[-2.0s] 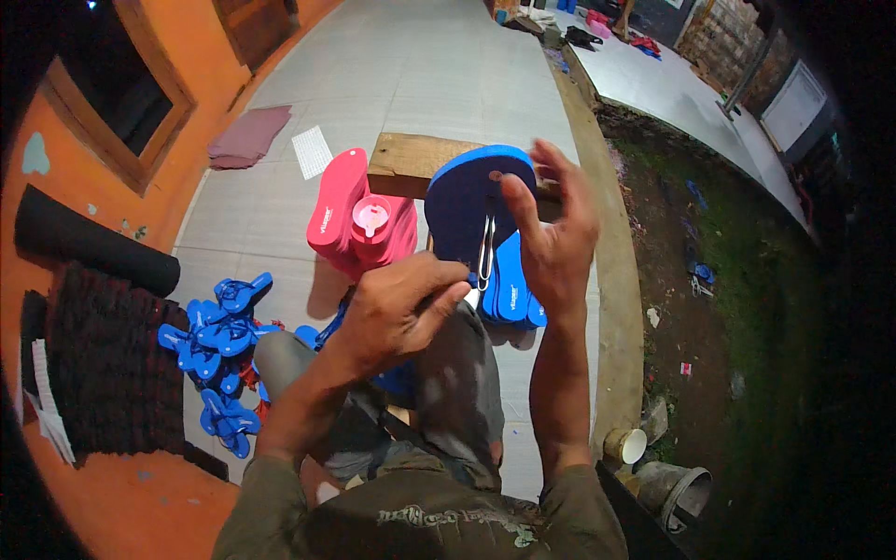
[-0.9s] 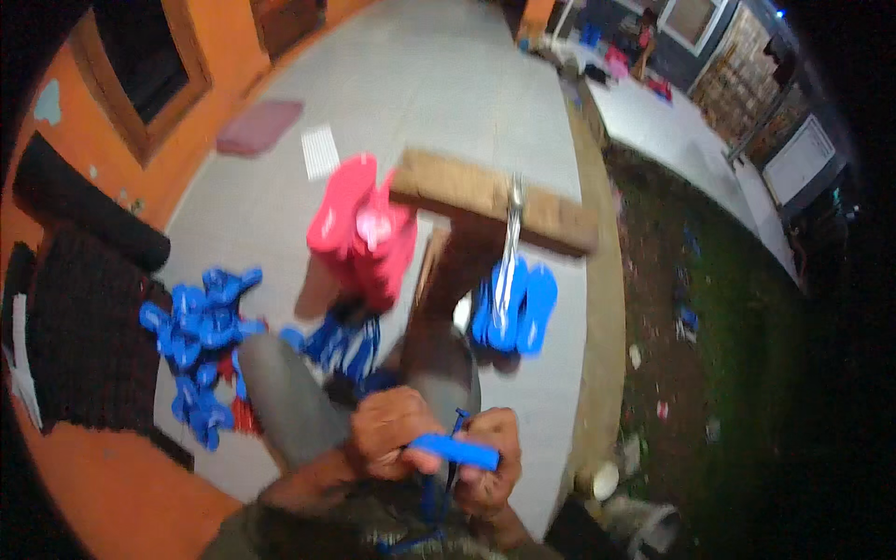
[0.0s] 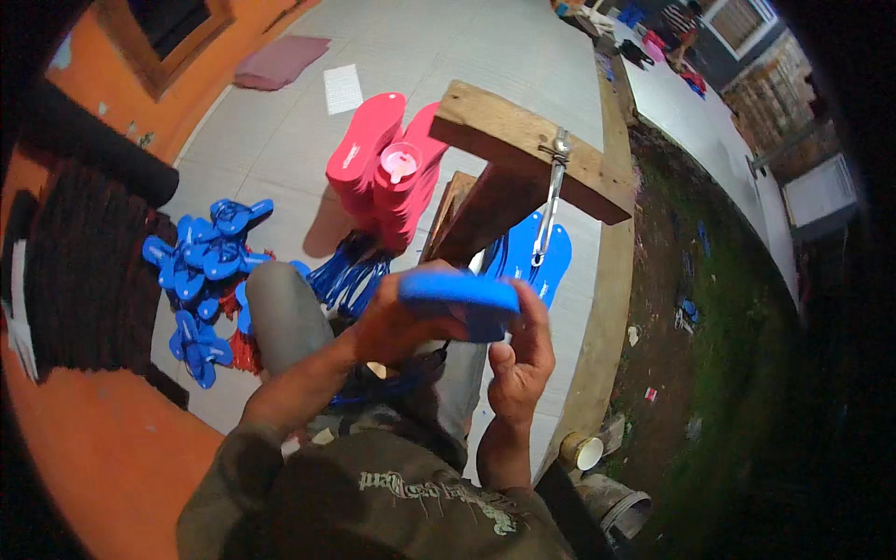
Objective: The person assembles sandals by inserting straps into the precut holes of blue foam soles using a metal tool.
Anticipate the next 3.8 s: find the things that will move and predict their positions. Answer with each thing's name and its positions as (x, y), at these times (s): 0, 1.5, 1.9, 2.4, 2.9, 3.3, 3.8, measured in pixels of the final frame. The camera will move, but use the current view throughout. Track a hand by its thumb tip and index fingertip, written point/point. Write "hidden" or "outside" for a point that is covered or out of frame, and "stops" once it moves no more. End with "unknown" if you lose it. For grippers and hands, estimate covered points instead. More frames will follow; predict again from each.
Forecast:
blue foam sandal sole: (459, 302) (523, 186) (523, 186) (538, 185) (535, 187) (541, 184) (546, 184)
blue sandal strap: hidden (440, 273) (446, 291) (498, 274) (490, 271) stops
left hand: (450, 315)/(456, 292) (438, 287)/(432, 269) (385, 334)/(386, 335) (546, 131)/(526, 112) (592, 132)/(563, 126) (588, 157)/(557, 129) (597, 147)/(561, 145)
right hand: (486, 338)/(517, 291) (429, 298)/(435, 285) (482, 367)/(482, 358) (585, 272)/(573, 260) (521, 240)/(519, 226) (564, 263)/(546, 249) (563, 281)/(524, 284)

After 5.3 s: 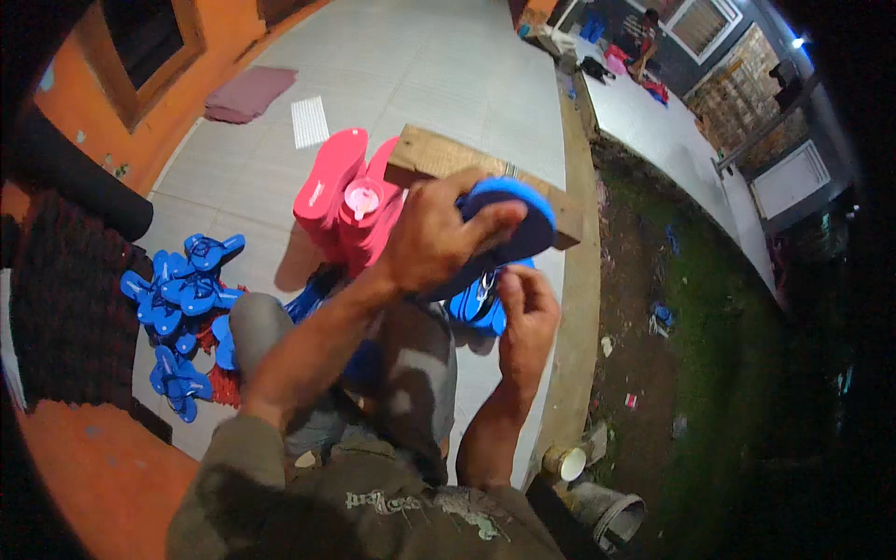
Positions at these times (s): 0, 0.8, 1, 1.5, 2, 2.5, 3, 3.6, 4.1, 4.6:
blue foam sandal sole: (497, 245) (485, 337) (493, 357) (488, 376) (511, 235) (510, 245) (514, 240) (469, 428) (447, 334) (274, 293)
blue sandal strap: (483, 291) (472, 384) (459, 366) (430, 324) (399, 279) (468, 302) hidden hidden (413, 361) (257, 325)
blue flip-flop with strap: (361, 364) (361, 364) (361, 364) (361, 364) (361, 364) (361, 364) (361, 364) (361, 364) (382, 364) (397, 364)
left hand: (522, 214)/(499, 199) (446, 344)/(449, 318) (451, 332)/(467, 305) (464, 317)/(471, 294) (391, 276)/(383, 272) (476, 320)/(455, 299) (477, 260)/(454, 289) (439, 310)/(434, 271) (351, 343)/(342, 312) (209, 323)/(205, 307)
right hand: (517, 272)/(503, 276) (468, 350)/(486, 328) (486, 336)/(510, 321) (505, 328)/(519, 318) (509, 225)/(540, 202) (509, 231)/(539, 203) (504, 245)/(524, 219) (464, 246)/(485, 220) (504, 336)/(497, 316) (351, 347)/(351, 327)

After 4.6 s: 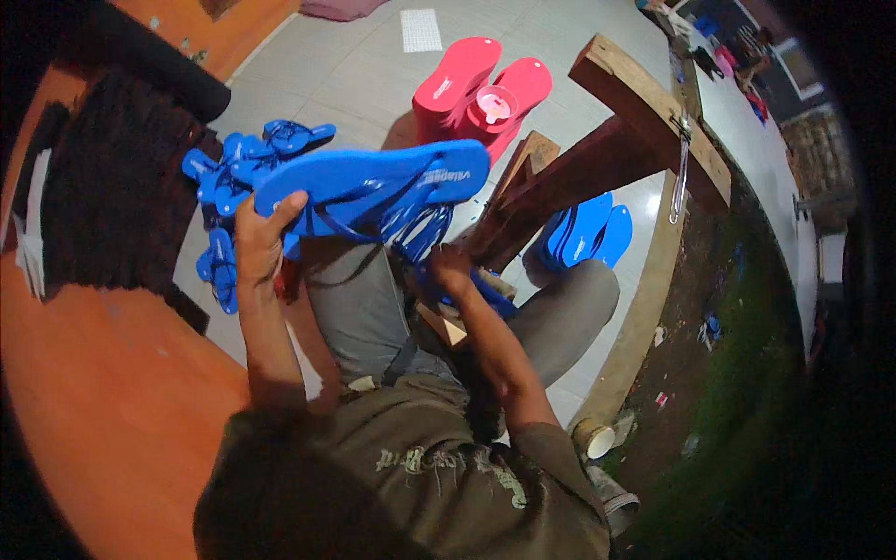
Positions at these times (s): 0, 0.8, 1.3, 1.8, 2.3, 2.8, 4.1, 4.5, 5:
blue foam sandal sole: (371, 185) (493, 331) (239, 235) hidden hidden hidden hidden hidden hidden
blue sandal strap: (357, 210) (492, 334) (232, 227) hidden hidden hidden hidden hidden hidden
blue flip-flop with strap: (476, 291) (515, 350) (257, 194) hidden hidden hidden hidden hidden hidden
blue foam sandal sole: (612, 238) (612, 238) (616, 242) (598, 270) (619, 279) (647, 239) (619, 158) stops
blue foam sandal sole: (584, 231) (584, 231) (584, 231) (584, 231) (584, 231) (584, 231) (595, 288) (685, 227) (695, 197)
left hand: (298, 197)/(293, 181) (498, 292)/(495, 286) (215, 244)/(206, 224) (504, 266)/(497, 243) (599, 285)/(603, 254) (630, 243)/(647, 218) (573, 287)/(568, 265) (606, 280)/(636, 260) (615, 252)/(639, 225)
right hand: (431, 264)/(437, 242) (514, 383)/(540, 349) (576, 242)/(592, 244) (555, 313)/(587, 304) (627, 294)/(642, 270) (668, 275)/(681, 266) (584, 301)/(593, 277) (656, 304)/(658, 286) (660, 276)/(675, 257)

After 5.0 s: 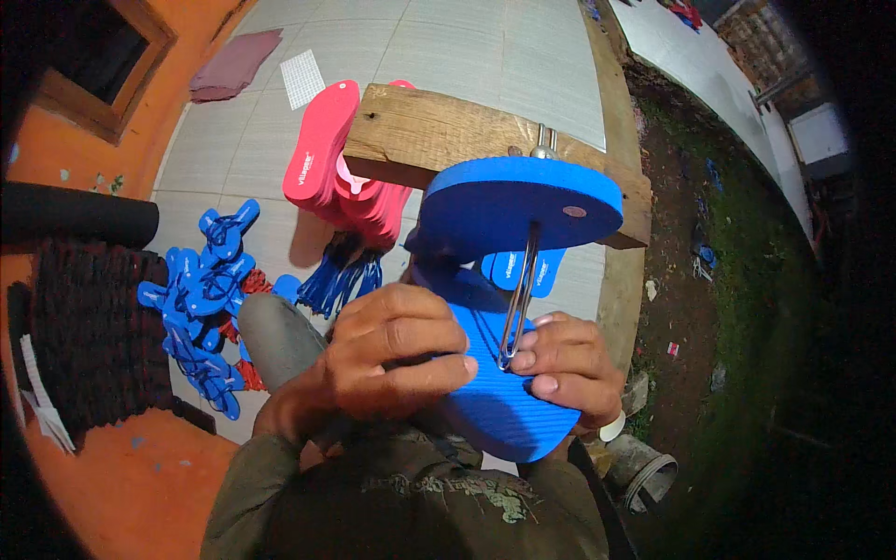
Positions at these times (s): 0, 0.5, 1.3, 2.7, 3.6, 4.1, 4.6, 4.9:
blue foam sandal sole: (497, 371) (538, 225) (521, 224) stops
bunch of blue sandal straps: hidden hidden (357, 299) (388, 322) (403, 346) (408, 357) (435, 427) (435, 350)
left hand: (452, 384)/(466, 362) (388, 246)/(377, 246) (358, 297)/(356, 294) (394, 286)/(401, 303) (376, 269)/(374, 285) (362, 262)/(363, 269) (356, 262)/(344, 267) (409, 347)/(410, 319)
right hand: (515, 403)/(532, 382) (495, 258)/(546, 230) (417, 300)/(424, 284) (356, 337)/(344, 336) (410, 333)/(397, 342) (397, 397)/(395, 410) (494, 418)/(467, 426) (466, 323)/(442, 313)

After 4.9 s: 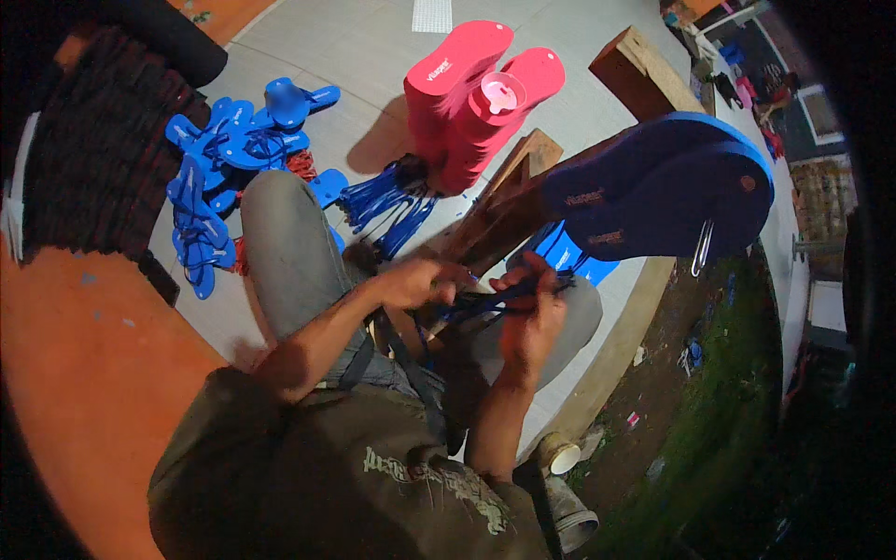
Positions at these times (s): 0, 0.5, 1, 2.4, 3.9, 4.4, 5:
bunch of blue sandal straps: (490, 300) (516, 365) (506, 343) (528, 346) (475, 404) (470, 370) (462, 386)
blue sandal strap: hidden hidden hidden hidden (436, 399) (445, 361) (328, 249)
left hand: (452, 291)/(462, 264) (467, 325)/(469, 316) (464, 269)/(464, 266) (480, 361)/(495, 336) (411, 399)/(402, 384) (440, 359)/(419, 379) (415, 295)/(412, 278)
right hand: (557, 276)/(530, 260) (647, 382)/(615, 377) (617, 401)/(572, 408) (634, 330)/(619, 334) (488, 427)/(483, 407) (460, 390)/(469, 353) (476, 343)/(476, 323)

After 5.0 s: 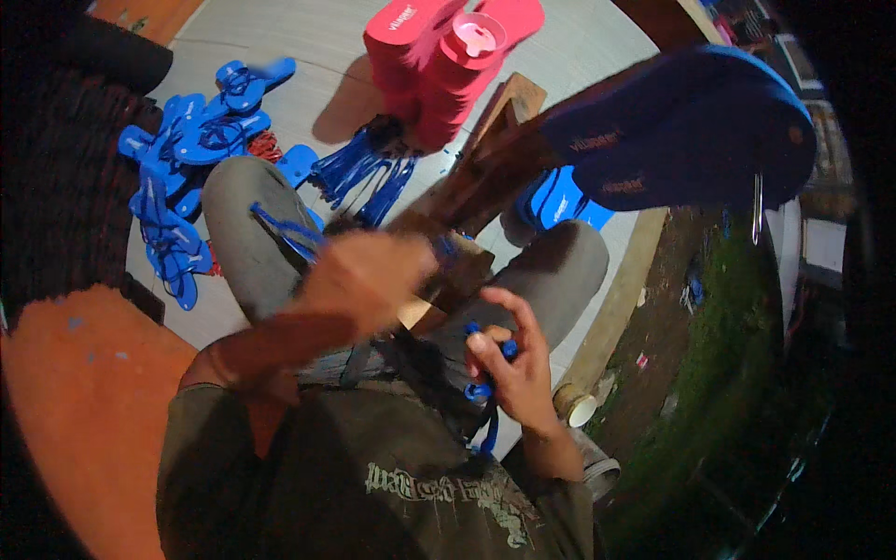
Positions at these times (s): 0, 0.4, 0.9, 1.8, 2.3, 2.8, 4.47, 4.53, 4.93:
bunch of blue sandal straps: (483, 378) (374, 188) (369, 169) hidden hidden hidden hidden hidden hidden
blue sandal strap: (301, 241) (315, 130) (274, 154) (279, 162) (407, 213) (477, 247) (477, 324) (481, 310) (496, 300)
blue sandal strap: hidden hidden hidden hidden (513, 239) (552, 287) (496, 312) (502, 295) (520, 289)
left hand: (415, 280)/(409, 260) (311, 61)/(332, 77) (217, 93)/(249, 94) (229, 99)/(263, 101) (409, 141)/(424, 158) (488, 261)/(485, 249) (493, 326)/(472, 324) (488, 329)/(466, 320) (470, 331)/(446, 320)
right hand: (492, 324)/(488, 300) (387, 145)/(396, 142) (385, 173)/(402, 186) (382, 178)/(390, 181) (518, 217)/(513, 196) (567, 270)/(546, 269) (527, 271)/(507, 279) (535, 274)/(515, 281) (561, 277)/(549, 265)

